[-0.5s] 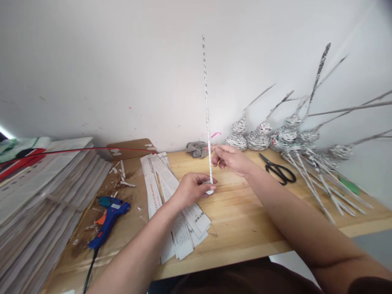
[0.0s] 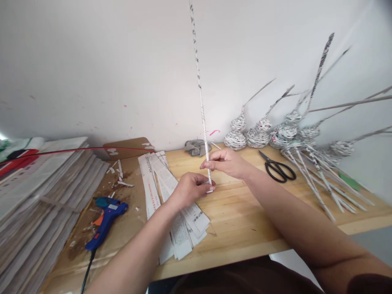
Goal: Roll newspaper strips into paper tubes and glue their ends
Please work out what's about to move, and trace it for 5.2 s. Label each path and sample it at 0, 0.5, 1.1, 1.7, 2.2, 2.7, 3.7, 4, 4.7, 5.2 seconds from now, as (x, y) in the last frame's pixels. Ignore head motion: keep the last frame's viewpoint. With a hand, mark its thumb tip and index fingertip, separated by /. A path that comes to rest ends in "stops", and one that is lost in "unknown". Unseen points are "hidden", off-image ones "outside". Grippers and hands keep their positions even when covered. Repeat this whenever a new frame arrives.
rolled newspaper tube: (201, 95) (203, 94) (206, 94) (209, 95) (212, 94) (214, 95) (223, 95) (221, 96) (231, 91) (266, 123)
left hand: (215, 188)/(215, 188) (216, 186)/(215, 187) (216, 185)/(215, 188) (215, 185)/(215, 184) (214, 185)/(214, 183) (214, 184)/(213, 182) (212, 184)/(213, 181) (211, 183)/(212, 180) (209, 182)/(208, 177) (196, 166)/(192, 162)
right hand: (205, 166)/(203, 169) (206, 162)/(204, 164) (206, 164)/(206, 163) (207, 166)/(208, 165) (207, 165)/(206, 163) (207, 164)/(209, 163) (207, 161)/(209, 160) (208, 161)/(210, 160) (207, 160)/(207, 158) (208, 153)/(209, 152)

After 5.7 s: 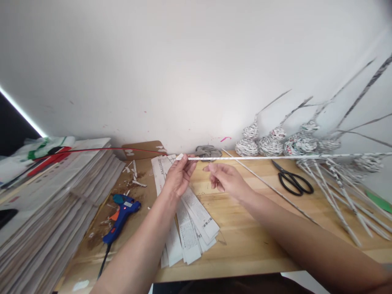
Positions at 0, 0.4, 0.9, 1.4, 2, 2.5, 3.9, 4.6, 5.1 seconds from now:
rolled newspaper tube: (273, 158) (264, 177) (232, 214) (228, 223) (232, 218) (226, 226) (232, 223) stops
left hand: (187, 156)/(188, 157) (174, 156)/(177, 157) (163, 156)/(170, 160) (156, 155)/(164, 159) (158, 156)/(167, 160) (158, 155)/(167, 160) (161, 157)/(170, 162) (155, 154)/(168, 162) (153, 153)/(169, 161)
right hand: (209, 167)/(206, 173) (209, 178)/(201, 168) (197, 182)/(195, 189) (187, 180)/(184, 195) (186, 184)/(189, 193) (188, 184)/(189, 197) (188, 186)/(191, 197) stops

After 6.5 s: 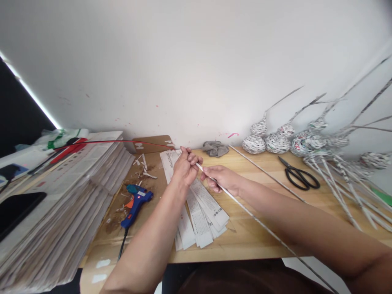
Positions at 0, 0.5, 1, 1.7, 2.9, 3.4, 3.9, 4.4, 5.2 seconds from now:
rolled newspaper tube: (250, 214) (241, 209) (242, 207) (250, 209) (253, 206) (260, 220) (237, 235) (230, 244) (193, 265)
left hand: (182, 145)/(190, 150) (189, 148)/(193, 146) (199, 151)/(204, 150) (208, 156)/(205, 159) (204, 155)/(206, 153) (206, 166)/(205, 162) (195, 190)/(193, 183) (184, 200)/(182, 197) (138, 235)/(132, 233)
right hand: (201, 168)/(203, 179) (203, 167)/(205, 178) (200, 163)/(199, 163) (206, 162)/(207, 162) (211, 169)/(214, 179) (211, 179)/(213, 189) (202, 197)/(204, 217) (182, 203)/(185, 197) (128, 221)/(123, 219)

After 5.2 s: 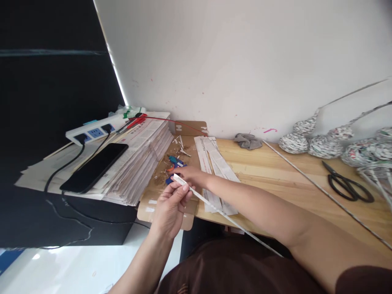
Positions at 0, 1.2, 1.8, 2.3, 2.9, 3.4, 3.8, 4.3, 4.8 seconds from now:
rolled newspaper tube: (227, 217) (214, 213) (216, 210) (215, 210) (214, 210) (212, 207) (185, 176) (208, 211) (205, 211)
blue hot glue gun: (176, 165) (206, 155) (208, 173) (207, 175) (207, 173) (211, 174) (199, 188) (204, 168) (200, 167)
left hand: (187, 186)/(182, 184) (168, 181)/(164, 178) (174, 174)/(169, 172) (173, 175)/(168, 172) (172, 176)/(168, 173) (169, 175)/(165, 174) (169, 177)/(165, 175) (165, 177)/(161, 175) (162, 178)/(158, 177)
right hand: (173, 179)/(170, 177) (198, 174)/(198, 170) (201, 191)/(196, 183) (201, 191)/(198, 186) (199, 189)/(197, 180) (200, 193)/(197, 183) (193, 204)/(190, 196) (194, 186)/(190, 183) (191, 181)/(190, 180)

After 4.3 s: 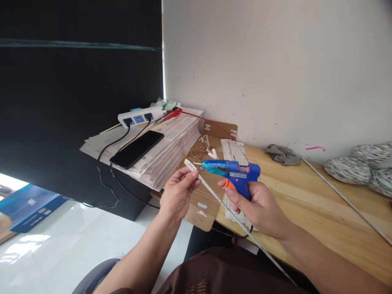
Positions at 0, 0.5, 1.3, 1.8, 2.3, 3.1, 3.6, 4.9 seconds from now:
rolled newspaper tube: (236, 219) (233, 218) (233, 218) (230, 219) (225, 219) (223, 223) (225, 222) (250, 194)
blue hot glue gun: (236, 173) (230, 171) (228, 171) (227, 170) (229, 163) (212, 161) (207, 163) (209, 164)
left hand: (196, 173)/(191, 170) (194, 173)/(189, 171) (194, 174)/(191, 170) (191, 175)/(188, 170) (185, 178)/(180, 173) (183, 182)/(179, 178) (187, 183)/(182, 179) (242, 184)/(234, 180)
right hand: (227, 189)/(221, 185) (223, 184)/(219, 182) (223, 186)/(216, 185) (221, 182)/(219, 183) (222, 172)/(221, 175) (209, 157)/(204, 165) (212, 157)/(201, 166) (259, 204)/(260, 216)

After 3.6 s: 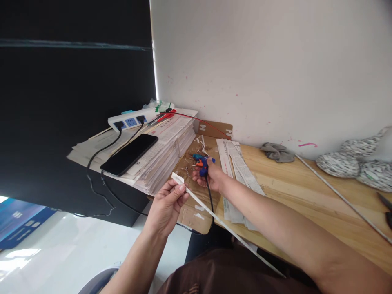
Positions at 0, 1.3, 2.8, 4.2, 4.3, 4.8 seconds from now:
rolled newspaper tube: (225, 225) (284, 200) (289, 208) (328, 229) (337, 227) outside
left hand: (184, 187)/(179, 183) (240, 186)/(232, 181) (247, 192)/(237, 192) (250, 200)/(243, 197) (249, 205)/(241, 198) (217, 203)/(216, 196)
right hand: (209, 158)/(198, 167) (257, 205)/(260, 217) (261, 212)/(259, 221) (300, 235)/(298, 247) (320, 230)/(318, 243) (352, 189)/(340, 187)

